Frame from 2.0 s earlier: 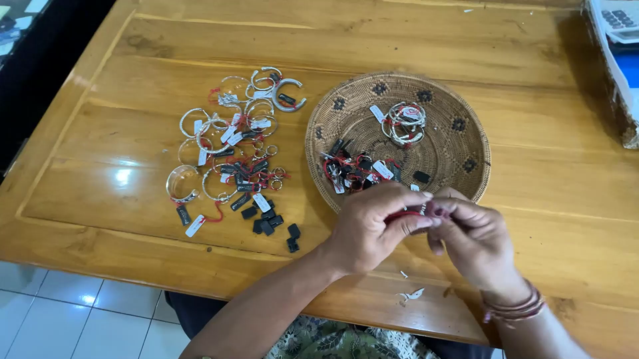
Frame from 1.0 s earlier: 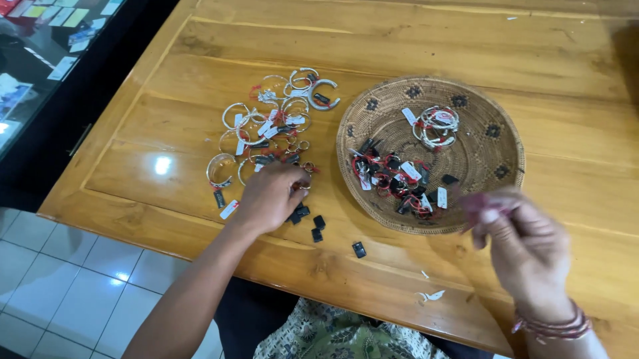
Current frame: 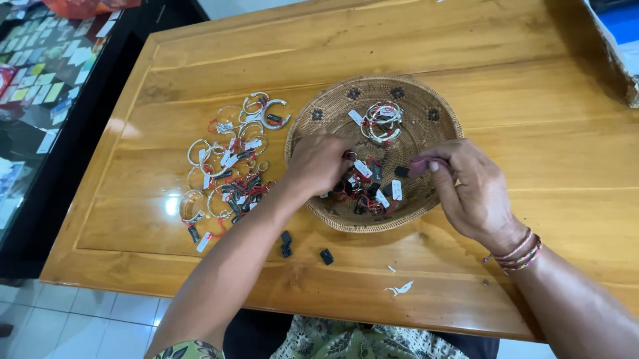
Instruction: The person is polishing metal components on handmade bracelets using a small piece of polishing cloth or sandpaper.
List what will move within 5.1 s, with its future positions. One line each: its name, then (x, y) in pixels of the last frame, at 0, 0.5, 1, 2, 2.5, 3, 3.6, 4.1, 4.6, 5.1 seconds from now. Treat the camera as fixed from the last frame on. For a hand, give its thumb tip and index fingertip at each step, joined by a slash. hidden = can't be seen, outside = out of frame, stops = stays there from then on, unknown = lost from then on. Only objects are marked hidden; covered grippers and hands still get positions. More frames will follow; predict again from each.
pink polishing cloth: (423, 165) (416, 171) (424, 183) (430, 184) (434, 180) (409, 208) (374, 248) (371, 218) (368, 192) (368, 189)
silver ring with red string and white tag: hidden hidden (360, 157) (396, 170) (377, 166) (377, 164) (339, 143) (325, 163) (342, 156) (366, 177)
small black tag: hidden hidden hidden hidden hidden (398, 173) (349, 247) (328, 252) (313, 247) (313, 247)
narrow dark grey tag: hidden hidden hidden (410, 176) (397, 176) (397, 183) (397, 192) (397, 192) hidden hidden
left hand: (346, 168)/(348, 163) (332, 168)/(333, 161) (355, 159)/(365, 146) (399, 166)/(392, 175) (378, 162)/(375, 175) (377, 163)/(372, 176) (338, 138)/(338, 149) (323, 159)/(322, 171) (339, 158)/(340, 161) (364, 180)/(364, 176)
right hand: (430, 159)/(418, 159) (425, 166)/(413, 164) (437, 167)/(417, 179) (398, 180)/(399, 162) (409, 174)/(412, 157) (431, 180)/(406, 174) (349, 259)/(341, 238) (322, 264)/(326, 246) (374, 194)/(364, 171) (365, 184)/(367, 177)

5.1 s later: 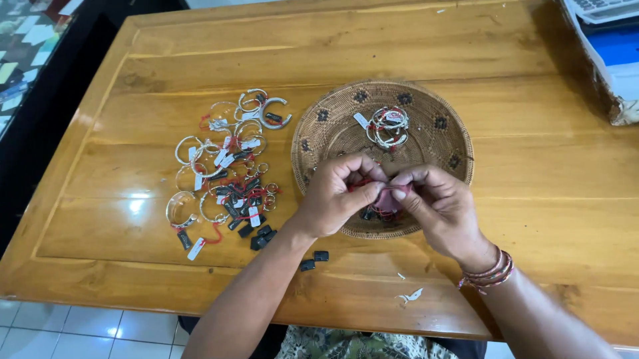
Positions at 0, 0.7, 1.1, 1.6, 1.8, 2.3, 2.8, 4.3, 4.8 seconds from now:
pink polishing cloth: (390, 197) (417, 201) (421, 202) (415, 217) (410, 206) (395, 219) (394, 213) (400, 219) (406, 214)
silver ring with red string and white tag: (386, 184) (388, 189) (392, 188) (383, 182) (377, 180) (392, 195) (387, 196) (390, 201) (395, 210)
left hand: (382, 188)/(383, 184) (379, 187)/(380, 180) (390, 193)/(392, 180) (380, 191)/(383, 188) (374, 189)/(373, 188) (390, 198)/(393, 199) (403, 201)/(405, 208) (396, 214)/(394, 215) (407, 212)/(407, 217)
right hand: (387, 193)/(389, 185) (385, 201)/(384, 196) (400, 194)/(394, 202) (418, 199)/(391, 193) (415, 192)/(412, 185) (390, 204)/(391, 187) (396, 199)/(391, 186) (408, 188)/(402, 209) (409, 195)/(406, 208)

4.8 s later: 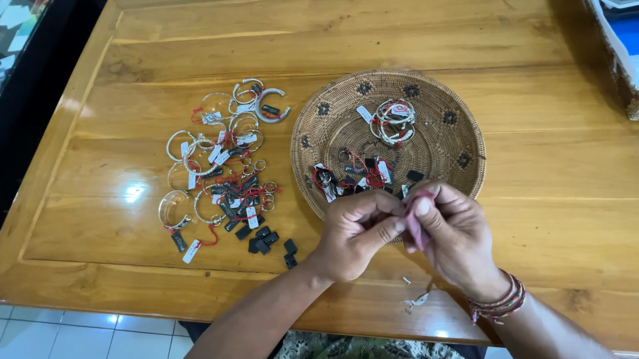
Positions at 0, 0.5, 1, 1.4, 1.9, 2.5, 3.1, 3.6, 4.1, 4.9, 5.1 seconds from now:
pink polishing cloth: (416, 221) (422, 231) (428, 223) (417, 232) (413, 228) (427, 240) (427, 234) (411, 238) (411, 234) (402, 233) (404, 231)
silver ring with red string and white tag: (406, 218) (413, 232) (423, 235) (404, 228) (401, 207) (409, 218) (407, 209) (400, 212) (403, 210) (399, 207) (399, 205)
left hand: (421, 224)/(421, 229) (427, 237)/(424, 240) (425, 234)/(427, 242) (412, 224)/(411, 233) (399, 220)/(407, 213) (392, 230)/(424, 231) (391, 215)/(415, 218) (402, 218)/(400, 223) (403, 217)/(407, 222) (394, 206)/(397, 211) (403, 213)/(403, 218)
right hand: (420, 201)/(416, 214) (424, 200)/(406, 217) (426, 196)/(408, 211) (422, 203)/(406, 212) (411, 202)/(408, 210) (413, 201)/(410, 225) (415, 204)/(408, 210) (406, 208)/(402, 234) (409, 202)/(411, 229) (398, 211)/(402, 225) (401, 205)/(405, 229)

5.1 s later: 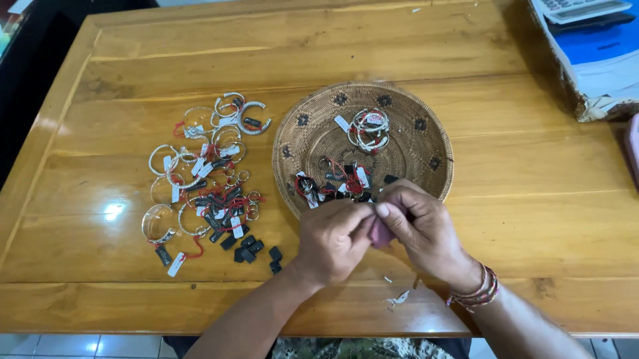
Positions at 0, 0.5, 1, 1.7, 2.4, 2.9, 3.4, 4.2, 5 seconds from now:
pink polishing cloth: (380, 231) (379, 234) (378, 233) (381, 235) (412, 206) (379, 225) (379, 229) (381, 232) (379, 222)
left hand: (378, 215)/(378, 219) (376, 219)/(378, 223) (368, 207)/(374, 211) (371, 211)/(370, 204) (369, 203)/(375, 206) (364, 203)/(371, 198) (364, 208)/(369, 202) (372, 213)/(373, 210) (361, 217)/(369, 211)
right hand: (376, 207)/(381, 229) (381, 201)/(384, 226) (373, 208)/(375, 227) (378, 210)/(380, 218) (434, 164)/(418, 210) (380, 209)/(380, 205) (377, 216)/(379, 210) (380, 210)/(383, 225) (384, 203)/(382, 211)

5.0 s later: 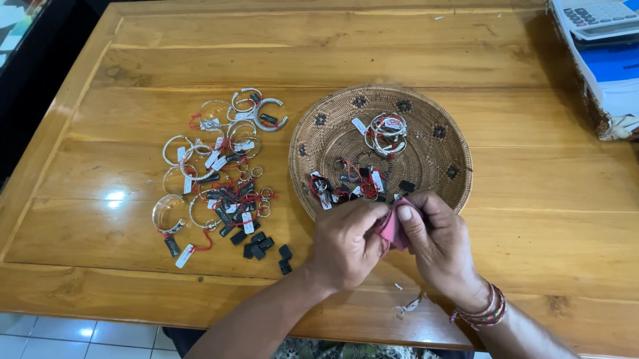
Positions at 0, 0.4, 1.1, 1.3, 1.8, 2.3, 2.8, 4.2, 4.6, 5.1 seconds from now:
pink polishing cloth: (395, 227) (397, 236) (396, 243) (393, 245) (395, 232) (394, 243) (400, 257) (388, 243) (391, 239) (389, 236)
silver ring with red string and white tag: (392, 207) (394, 211) (394, 214) (393, 219) (394, 213) (393, 221) (396, 214) (395, 217) (389, 219) (383, 223)
left hand: (379, 221)/(389, 216) (384, 218)/(391, 217) (386, 215)/(390, 214) (394, 225)/(393, 218) (388, 215)/(397, 207) (398, 226)/(398, 227) (391, 213)/(392, 214) (397, 225)/(398, 223) (397, 233)/(396, 227) (399, 241)/(401, 228)
right hand: (402, 209)/(399, 217) (404, 216)/(401, 226) (400, 227)/(396, 223) (402, 231)/(400, 232) (393, 228)/(400, 222) (398, 234)/(401, 218) (413, 259)/(408, 237) (392, 234)/(396, 212) (395, 239)/(400, 219) (398, 229)/(400, 225)

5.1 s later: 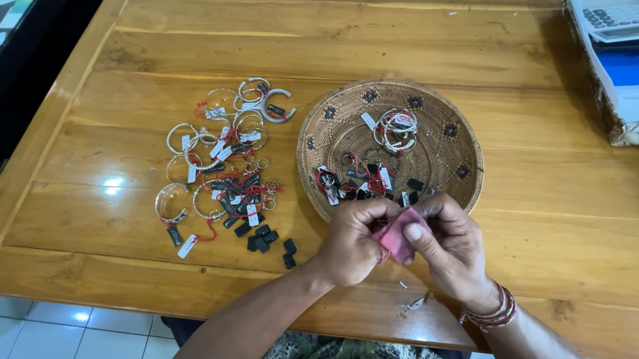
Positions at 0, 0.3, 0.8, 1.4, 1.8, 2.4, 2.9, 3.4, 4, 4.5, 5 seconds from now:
pink polishing cloth: (400, 235) (404, 237) (412, 227) (410, 228) (409, 227) (410, 227) (413, 225) (401, 235) stops
left hand: (409, 240)/(412, 228) (404, 243)/(383, 247) (413, 235)/(418, 244) (418, 236)/(417, 243) (420, 236)/(417, 245) (419, 235)/(417, 242) (419, 235)/(421, 242) (398, 230)/(410, 216) (408, 237)/(411, 227) (413, 234)/(406, 242) (412, 242)/(413, 225)
right hand: (410, 228)/(412, 224) (411, 228)/(413, 223) (420, 209)/(406, 217) (415, 211)/(406, 224) (413, 210)/(405, 223) (414, 209)/(405, 220) (424, 213)/(411, 223) (415, 232)/(409, 214) (417, 241)/(415, 221) (416, 227)/(418, 227) (414, 232)/(417, 222)

